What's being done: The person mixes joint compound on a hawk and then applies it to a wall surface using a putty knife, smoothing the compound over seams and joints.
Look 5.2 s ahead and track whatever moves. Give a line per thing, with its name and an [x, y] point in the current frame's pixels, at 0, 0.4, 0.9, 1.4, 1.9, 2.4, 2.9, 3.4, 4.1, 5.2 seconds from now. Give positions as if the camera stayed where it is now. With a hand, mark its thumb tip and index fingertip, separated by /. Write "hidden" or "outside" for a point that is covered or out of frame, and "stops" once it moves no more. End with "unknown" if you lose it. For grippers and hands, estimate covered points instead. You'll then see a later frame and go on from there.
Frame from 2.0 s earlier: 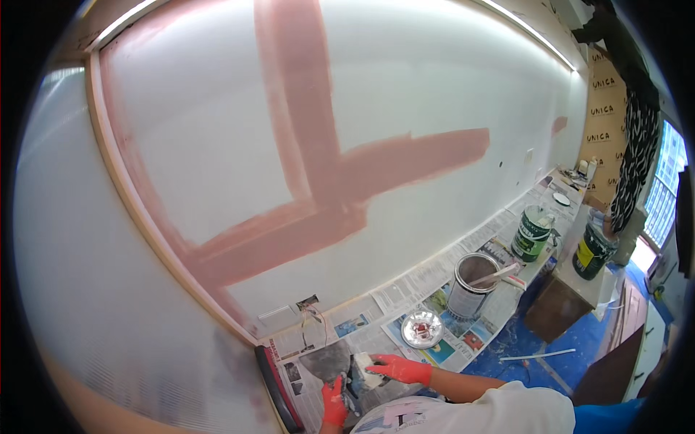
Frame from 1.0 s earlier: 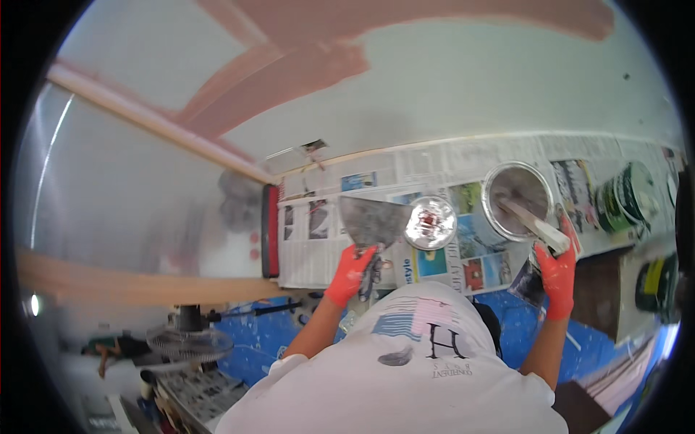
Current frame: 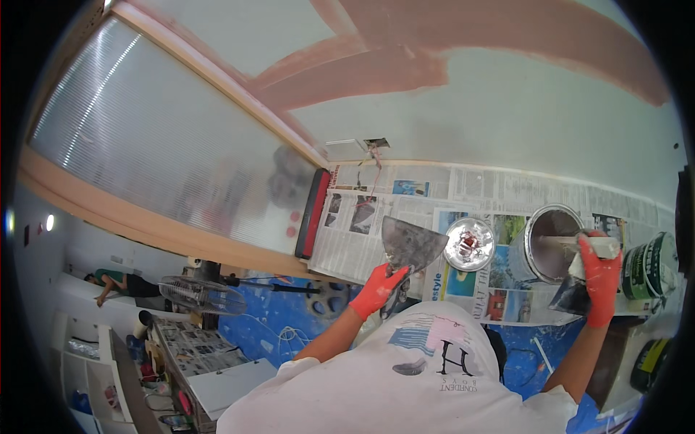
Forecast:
wide putty knife with blue-grey handle: [410, 251] [413, 254] [413, 254] [415, 252] [414, 254] [412, 260] [415, 262] [414, 265] [409, 264] [363, 230]
dark rectangular scraper with white grip: [574, 291] [589, 290] [583, 282] [581, 279] [586, 287] [586, 290] [585, 290] [586, 296] [613, 290] [312, 178]
left hand: [406, 270]/[409, 274] [409, 273]/[410, 276] [409, 274]/[410, 273] [412, 274]/[413, 273] [411, 277]/[412, 274] [408, 280]/[409, 278] [411, 279]/[412, 279] [410, 284]/[409, 284] [403, 280]/[404, 279] [349, 256]/[347, 243]
right hand: [583, 243]/[589, 236] [604, 234]/[608, 228] [597, 229]/[600, 226] [595, 229]/[598, 222] [605, 236]/[606, 226] [606, 262]/[607, 241] [607, 266]/[608, 242] [603, 273]/[608, 245] [625, 279]/[636, 262] [320, 178]/[316, 179]

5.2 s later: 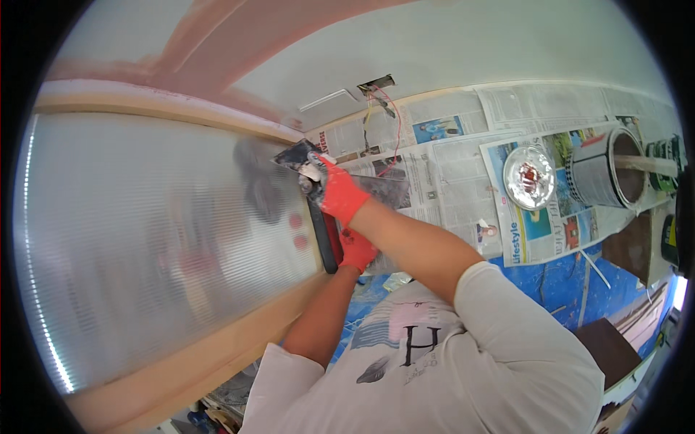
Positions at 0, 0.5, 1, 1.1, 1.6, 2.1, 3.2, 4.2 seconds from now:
wide putty knife with blue-grey handle: [384, 195] [387, 208] [389, 205] [388, 204] [388, 204] [391, 198] [381, 194] [433, 218]
dark rectangular scraper with white grip: [301, 161] [284, 141] [286, 140] [282, 146] [280, 154] [300, 160] [452, 161] [556, 249]
left hand: [383, 234]/[371, 219] [388, 246]/[386, 231] [379, 240]/[379, 228] [368, 235]/[376, 223] [378, 238]/[377, 227] [385, 240]/[380, 226] [382, 212]/[365, 213] [420, 237]/[418, 219]
right hand: [312, 156]/[307, 159] [292, 138]/[287, 143] [296, 137]/[294, 143] [297, 140]/[292, 149] [293, 146]/[291, 153] [314, 151]/[309, 160] [468, 184]/[459, 162] [575, 262]/[580, 242]

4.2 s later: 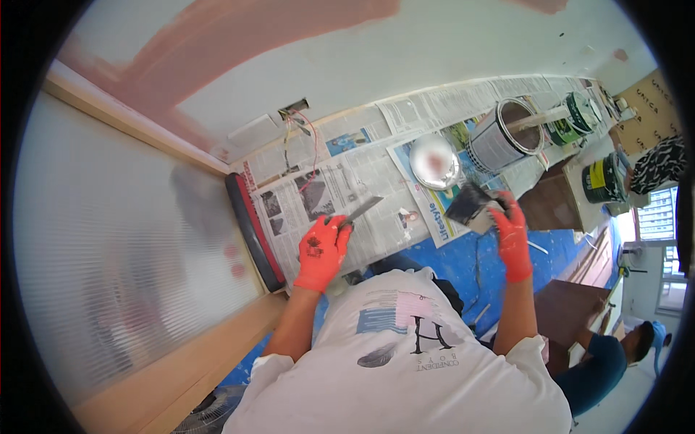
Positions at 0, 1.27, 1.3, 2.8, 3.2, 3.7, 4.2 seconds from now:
wide putty knife with blue-grey handle: [356, 214] [369, 211] [378, 205] [518, 139] [508, 126] [501, 115] [492, 120]
dark rectangular scraper with white grip: [475, 207] [557, 162] [556, 161] [605, 186] [599, 204] [603, 203] [608, 196]
long wooden stirring stick: [539, 119] [539, 119] [539, 119] [578, 141] [572, 140] [573, 142] [581, 143]
left hand: [349, 233]/[343, 219] [375, 232]/[379, 233] [379, 227]/[384, 228] [508, 134]/[505, 144] [496, 117]/[497, 126] [488, 118]/[491, 127] [478, 120]/[480, 123]
right hand: [496, 211]/[494, 194] [554, 121]/[558, 112] [558, 118]/[562, 110] [605, 150]/[602, 134] [595, 165]/[593, 142] [596, 171]/[598, 154] [603, 177]/[606, 155]

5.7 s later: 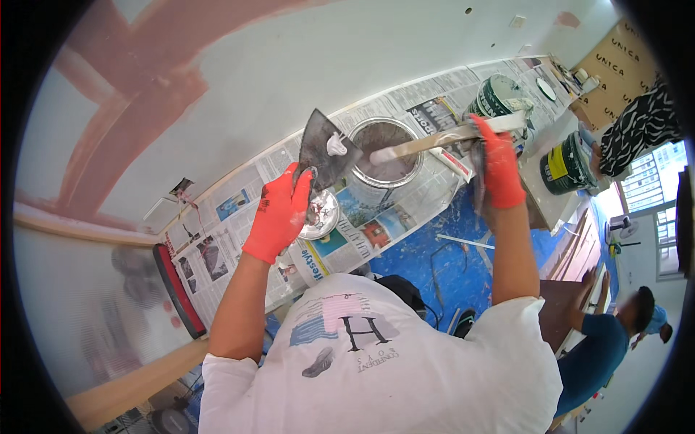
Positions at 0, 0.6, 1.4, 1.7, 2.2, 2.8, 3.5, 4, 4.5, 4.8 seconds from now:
wide putty knife with blue-grey handle: [325, 155] [355, 167] [348, 180] [346, 177] [338, 179] [238, 233] [233, 262] [229, 272] [227, 273] [232, 269]
dark rectangular scraper with white grip: [478, 184] [506, 188] [490, 221] [489, 225] [518, 180] [427, 264] [334, 218] [318, 215] stops
long wooden stirring stick: [447, 137] [461, 148] [446, 157] [450, 163] [469, 126] [408, 147] stops
left hand: [305, 184]/[299, 170] [335, 177]/[341, 186] [327, 179]/[337, 192] [322, 177]/[335, 189] [322, 191]/[326, 192] [231, 253]/[239, 246] [241, 284]/[244, 273] [232, 294]/[236, 287] [234, 292]/[236, 288] [234, 291]/[239, 282]
right hand: [478, 121]/[474, 118] [516, 131]/[511, 123] [481, 148]/[484, 125] [478, 160]/[480, 129] [513, 115]/[508, 107] [431, 239]/[416, 249] [340, 222]/[333, 205] [333, 225]/[328, 212] stops

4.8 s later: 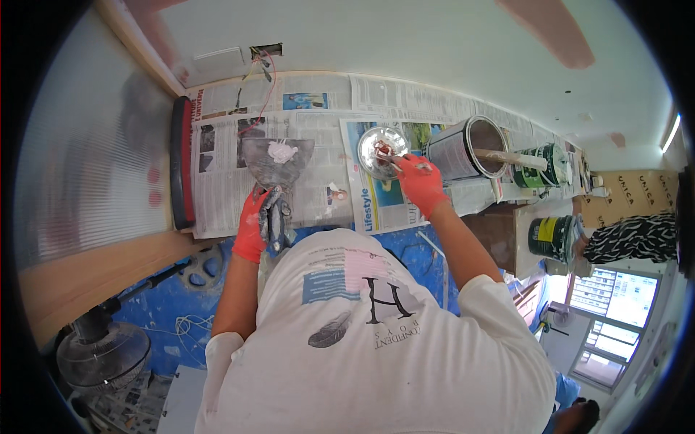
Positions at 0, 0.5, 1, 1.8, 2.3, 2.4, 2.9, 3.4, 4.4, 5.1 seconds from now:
wide putty knife with blue-grey handle: [278, 165] [308, 126] [312, 119] [314, 133] [309, 137] [309, 141] [285, 142] [260, 165] [257, 115] [267, 117]
dark rectangular scraper with white grip: [389, 161] [387, 188] [381, 187] [345, 149] [337, 160] [348, 142] [310, 159] [291, 152] [340, 115] [303, 117]
left hand: [269, 190]/[276, 184] [296, 147]/[316, 139] [302, 139]/[325, 134] [307, 177]/[306, 155] [306, 173]/[301, 157] [308, 173]/[303, 154] [281, 176]/[279, 158] [238, 184]/[252, 178] [256, 178]/[256, 146] [249, 198]/[248, 157]
right hand: [400, 174]/[396, 160] [400, 197]/[391, 169] [389, 195]/[381, 169] [354, 174]/[345, 147] [341, 176]/[336, 156] [350, 158]/[350, 137] [313, 172]/[305, 153] [315, 169]/[297, 144] [354, 115]/[356, 95] [315, 117]/[324, 94]

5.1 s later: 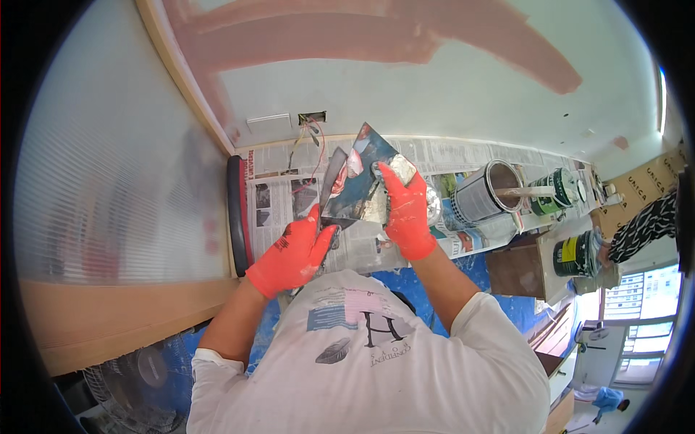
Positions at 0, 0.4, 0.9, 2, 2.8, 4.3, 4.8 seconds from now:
wide putty knife with blue-grey handle: [335, 179] [318, 213] [328, 220] [323, 178] [324, 214] [312, 180] [318, 198]
dark rectangular scraper with white grip: [367, 179] [365, 207] [380, 196] [347, 198] [372, 204] [339, 202] [368, 184]
left hand: [322, 246]/[321, 212] [283, 236]/[293, 227] [293, 242]/[307, 222] [327, 221]/[314, 201] [285, 235]/[304, 224] [321, 232]/[309, 210] [287, 230]/[294, 217]
right hand: [377, 179]/[382, 161] [374, 238]/[360, 212] [403, 221]/[375, 207] [350, 214]/[348, 194] [392, 228]/[370, 207] [351, 206]/[346, 186] [378, 207]/[369, 177]

